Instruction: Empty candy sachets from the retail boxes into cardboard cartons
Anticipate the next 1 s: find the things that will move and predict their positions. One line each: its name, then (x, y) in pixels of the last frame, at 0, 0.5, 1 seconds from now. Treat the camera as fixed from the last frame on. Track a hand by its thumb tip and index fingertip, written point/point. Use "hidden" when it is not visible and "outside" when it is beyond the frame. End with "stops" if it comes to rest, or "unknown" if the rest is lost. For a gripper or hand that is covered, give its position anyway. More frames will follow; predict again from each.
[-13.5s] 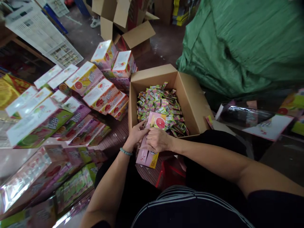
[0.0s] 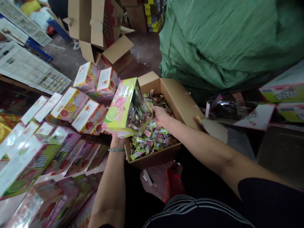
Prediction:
green and pink candy box: (127, 108) (125, 117) (134, 125)

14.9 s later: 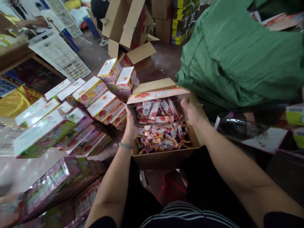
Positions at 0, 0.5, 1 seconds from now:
red grapefruit candy box: (158, 106) (154, 110) (152, 109)
right hand: (179, 97)/(173, 100) (178, 104)/(171, 99) (174, 103)/(174, 95)

